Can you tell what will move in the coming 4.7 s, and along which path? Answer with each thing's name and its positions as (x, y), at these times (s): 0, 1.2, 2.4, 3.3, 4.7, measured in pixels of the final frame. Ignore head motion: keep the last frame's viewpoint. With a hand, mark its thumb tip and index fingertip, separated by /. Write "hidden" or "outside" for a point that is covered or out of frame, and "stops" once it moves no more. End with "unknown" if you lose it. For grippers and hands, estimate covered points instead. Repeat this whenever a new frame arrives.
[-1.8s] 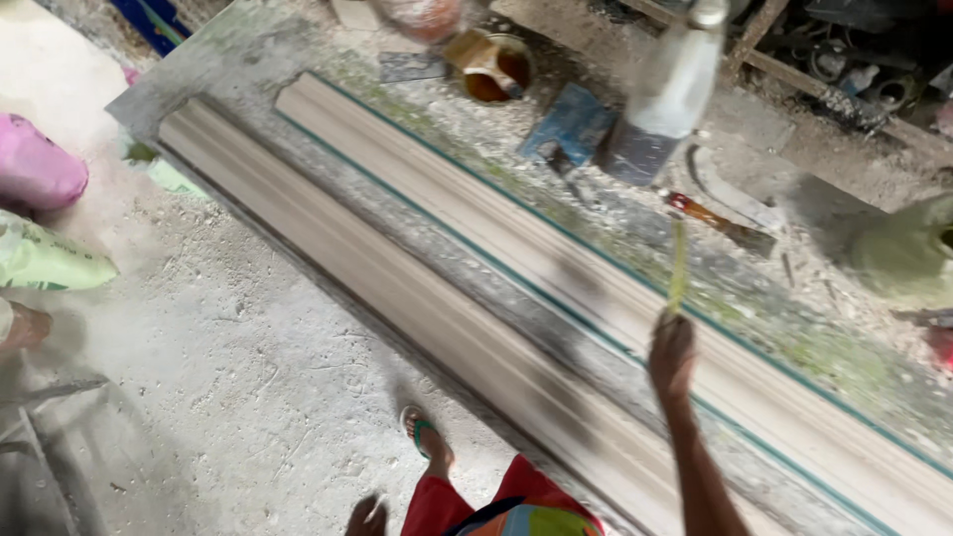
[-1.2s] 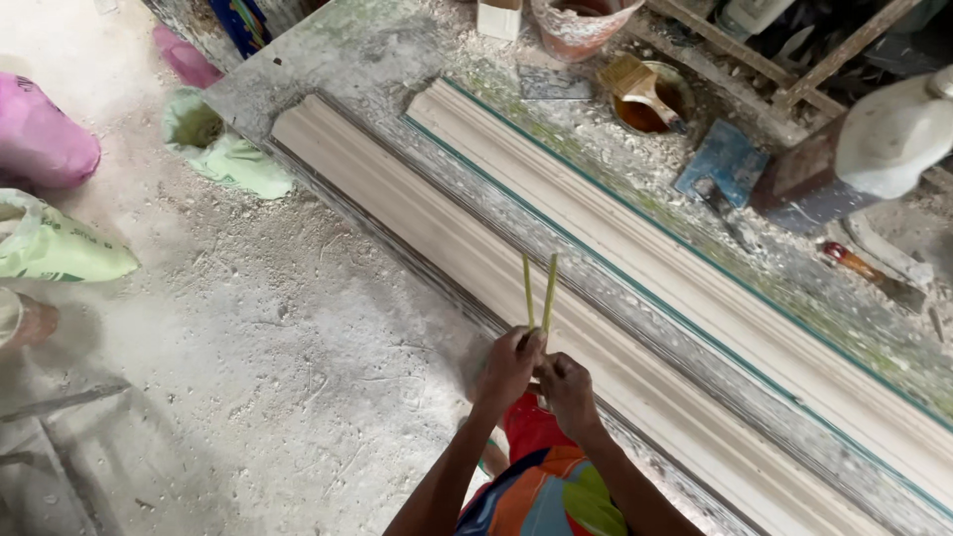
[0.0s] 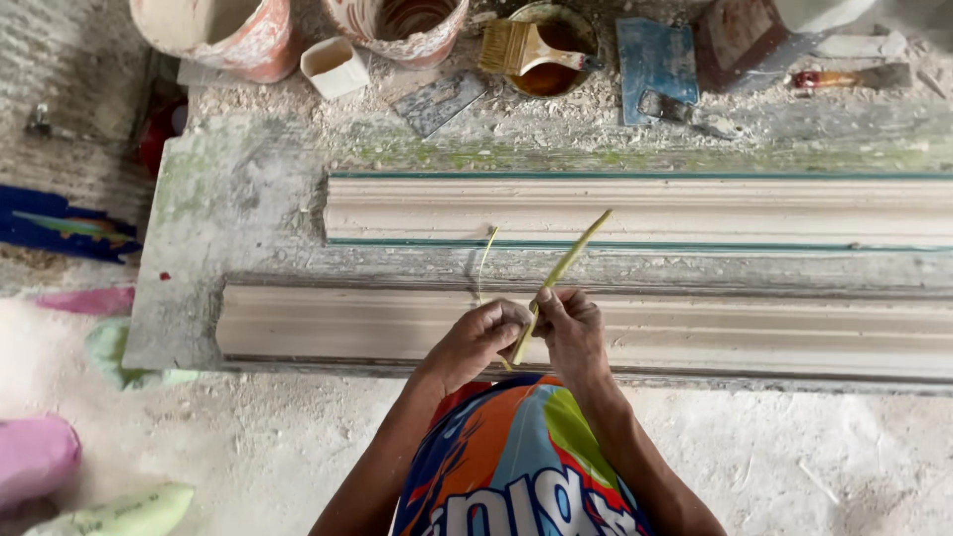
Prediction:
wide fraying yellow-green twine strip: (554, 277) (497, 321) (510, 320) (514, 329) (524, 324)
left hand: (519, 339)/(529, 324) (496, 326)/(502, 326) (501, 339)/(497, 336) (496, 350)/(496, 343) (507, 338)/(511, 326)
right hand: (543, 298)/(546, 307) (491, 345)/(507, 339) (508, 349)/(515, 342) (511, 349)/(515, 357) (516, 323)/(518, 323)

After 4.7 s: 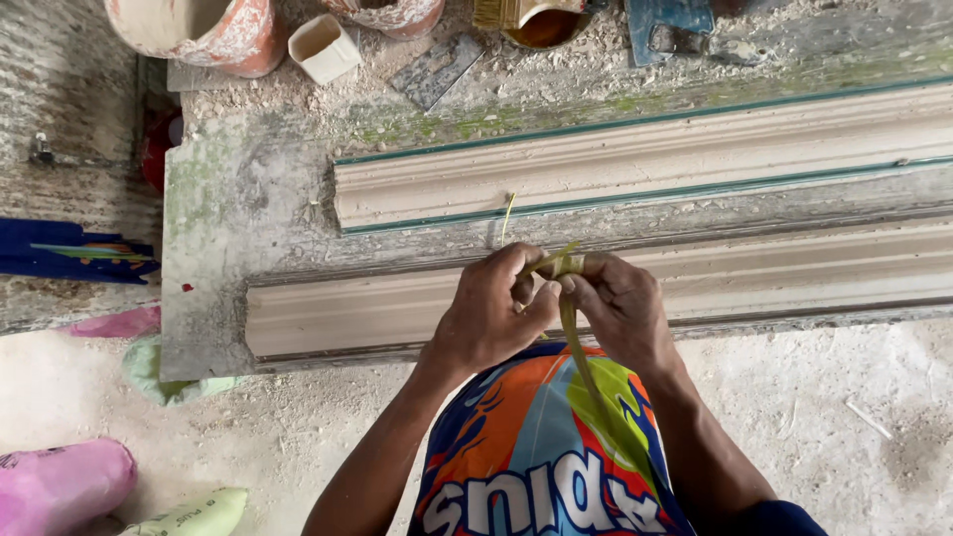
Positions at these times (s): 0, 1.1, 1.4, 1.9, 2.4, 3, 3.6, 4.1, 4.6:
wide fraying yellow-green twine strip: (564, 280) (543, 282) (518, 275) (597, 281) (553, 257) (540, 273) (468, 269) (460, 262) (440, 251)
fine yellow-green twine strand: hidden hidden hidden hidden hidden hidden (615, 273) (652, 258) (562, 285)
left hand: (550, 295)/(551, 284) (530, 298)/(529, 307) (475, 259)/(492, 264) (476, 262)/(471, 265) (545, 278)/(546, 278) (538, 298)/(538, 301) (428, 245)/(429, 254) (450, 233)/(423, 232) (554, 294)/(559, 275)
right hand: (555, 280)/(557, 280) (550, 301)/(557, 317) (617, 262)/(604, 274) (608, 268)/(605, 272) (563, 284)/(569, 284) (554, 300)/(564, 306) (667, 246)/(663, 259) (655, 258)/(652, 265) (564, 291)/(565, 288)

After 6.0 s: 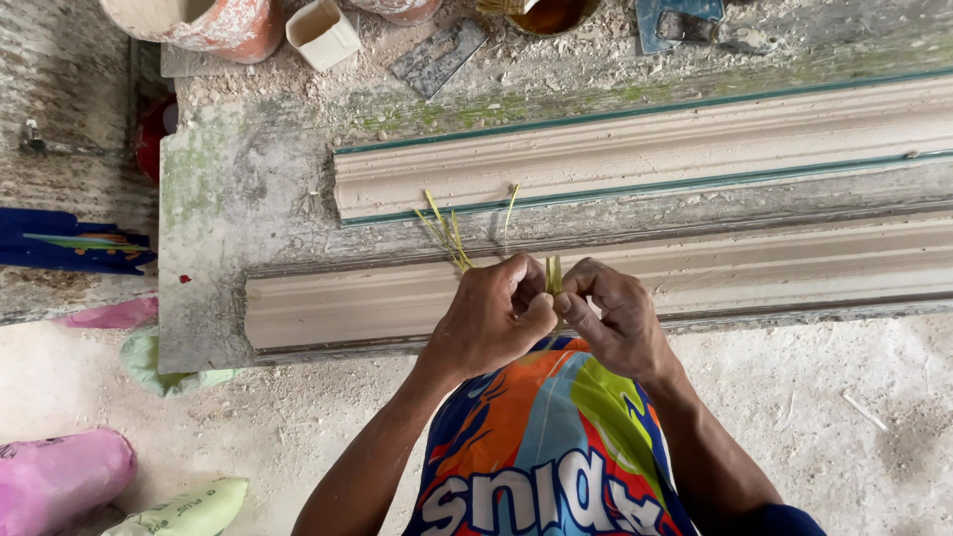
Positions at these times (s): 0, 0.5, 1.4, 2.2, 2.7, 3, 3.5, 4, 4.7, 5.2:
fine yellow-green twine strand: (554, 278) (538, 270) (629, 233) (541, 292) (544, 297) (533, 294) (542, 304) (545, 288) (542, 288) (536, 295)
left hand: (544, 307)/(544, 310) (489, 260)/(513, 269) (583, 319)/(576, 312) (541, 313)/(535, 278) (541, 303)/(536, 302) (529, 291)/(534, 310) (541, 299)/(537, 312) (543, 307)/(527, 288) (538, 295)/(542, 291) (527, 302)/(530, 299)
right hand: (561, 305)/(565, 317) (619, 261)/(609, 273) (632, 234)/(618, 239) (560, 311)/(552, 309) (563, 321)/(556, 307) (544, 312)/(535, 303) (541, 314)/(541, 307) (554, 295)/(553, 301) (551, 291)/(546, 288) (546, 311)/(553, 308)

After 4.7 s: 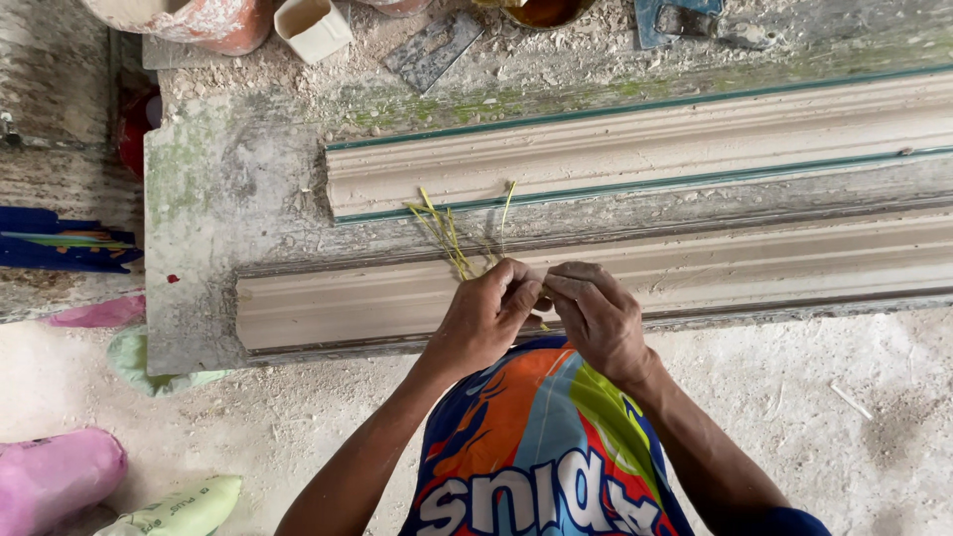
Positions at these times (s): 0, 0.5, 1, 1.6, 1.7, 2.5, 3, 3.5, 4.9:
thin yellow-green twine strip: (503, 223) (503, 223) (503, 223) (503, 223) (503, 223) (503, 223) (503, 223) (503, 223) (544, 269)
fine yellow-green twine strand: (542, 289) (538, 296) (556, 274) (526, 270) (519, 276) (568, 286) (559, 273) (586, 254) hidden
left hand: (538, 295)/(542, 291) (527, 303)/(530, 300) (531, 271)/(541, 279) (506, 275)/(497, 271) (495, 258)/(475, 255) (565, 320)/(554, 330) (547, 285)/(546, 292) (561, 260)/(564, 276) (473, 261)/(467, 261)
right hand: (551, 292)/(547, 289) (546, 311)/(553, 309) (556, 297)/(571, 290) (538, 296)/(540, 303) (530, 310)/(526, 313) (548, 269)/(568, 279) (541, 278)/(555, 289) (567, 262)/(574, 255) (539, 228)/(537, 234)

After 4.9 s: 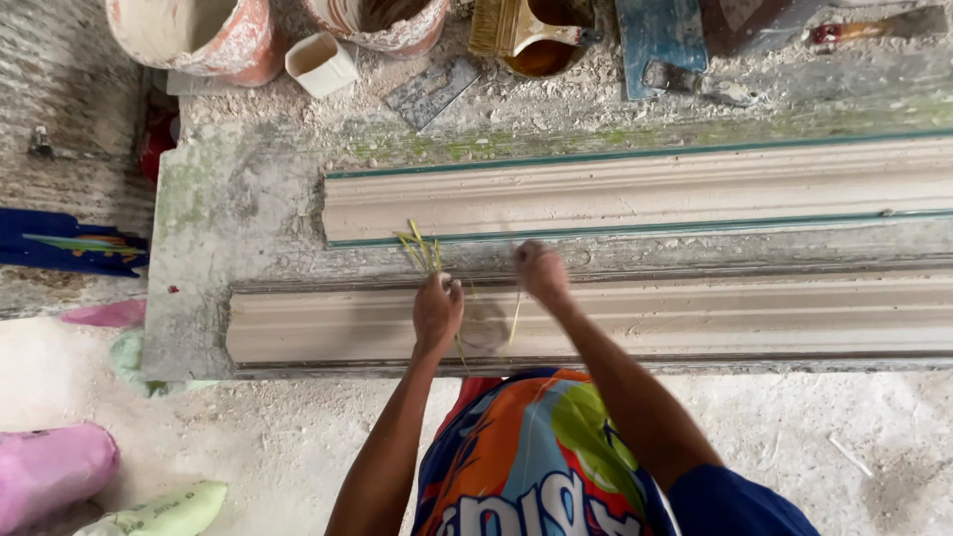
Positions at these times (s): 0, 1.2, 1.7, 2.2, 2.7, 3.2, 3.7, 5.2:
thin yellow-green twine strip: (517, 305) (879, 6) (846, 39) (809, 76) stops
fine yellow-green twine strand: hidden hidden hidden hidden (508, 318) (502, 297) (505, 320) (500, 328)
left hand: (455, 290)/(451, 289) (412, 372)/(406, 368) (418, 327)/(413, 322) (468, 276)/(463, 285) (488, 340)/(487, 344) (461, 314)/(462, 311) (473, 315)/(482, 309) (500, 336)/(493, 336)
right hand: (521, 263)/(521, 268) (893, 5)/(884, 14) (765, 184)/(754, 206) (563, 321)/(564, 316) (555, 279)/(539, 282) (523, 322)/(521, 320) (531, 339)/(525, 335) (508, 340)/(516, 339)

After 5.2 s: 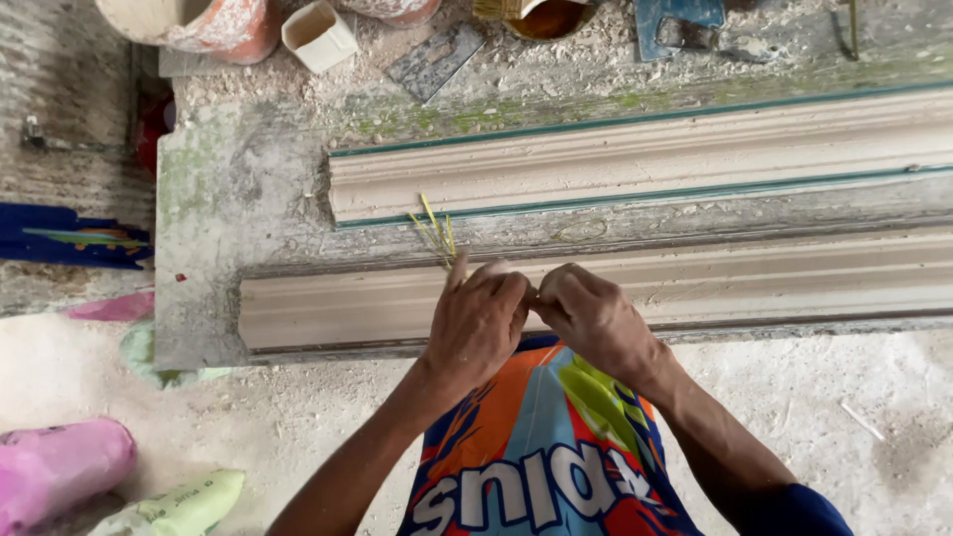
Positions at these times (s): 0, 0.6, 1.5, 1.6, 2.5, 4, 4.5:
fine yellow-green twine strand: (532, 299) (542, 300) (542, 293) (538, 302) (551, 277) (479, 304) (531, 286)
left hand: (532, 308)/(525, 308) (541, 305)/(514, 288) (536, 305)/(534, 308) (531, 308)/(528, 308) (562, 318)/(550, 317) (469, 300)/(461, 304) (541, 314)/(542, 327)
right hand: (540, 311)/(548, 310) (549, 306)/(547, 311) (551, 301)/(547, 296) (553, 306)/(546, 305) (548, 264)/(564, 256) (508, 314)/(498, 318) (538, 288)/(549, 284)

